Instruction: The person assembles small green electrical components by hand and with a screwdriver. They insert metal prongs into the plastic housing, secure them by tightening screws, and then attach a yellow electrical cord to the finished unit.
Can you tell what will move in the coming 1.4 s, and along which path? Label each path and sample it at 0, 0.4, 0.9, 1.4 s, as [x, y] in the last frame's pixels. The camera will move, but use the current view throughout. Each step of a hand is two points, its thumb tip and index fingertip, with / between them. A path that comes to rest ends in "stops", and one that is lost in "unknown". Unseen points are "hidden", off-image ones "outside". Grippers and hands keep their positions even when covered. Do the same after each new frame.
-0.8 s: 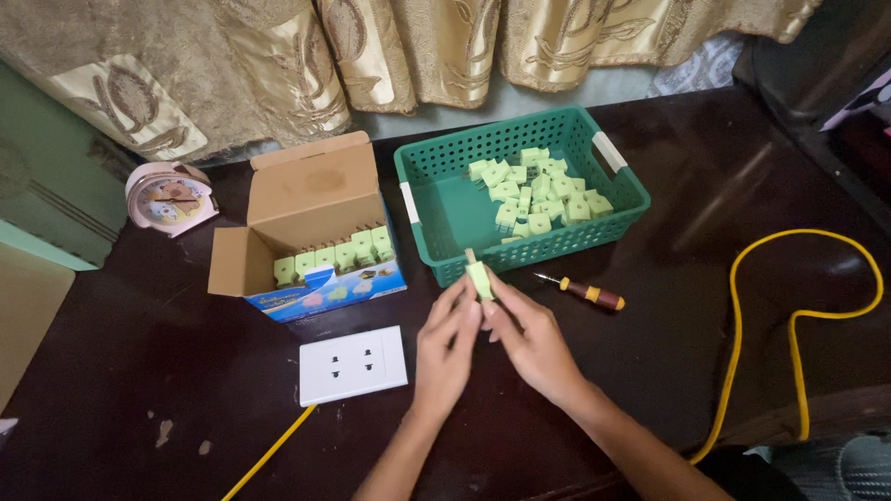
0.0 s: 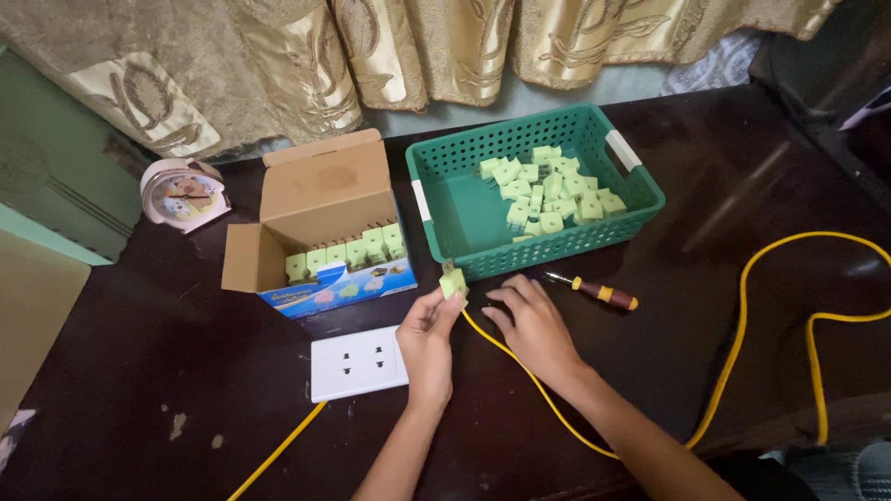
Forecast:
light green plug: [452, 284] [463, 289] [484, 300] [478, 295]
yellow electrical cord: [557, 411] [554, 406] [570, 424] [579, 433]
left hand: [458, 297]/[453, 285] [465, 296]/[468, 285] [477, 304]/[489, 297] [471, 300]/[484, 292]

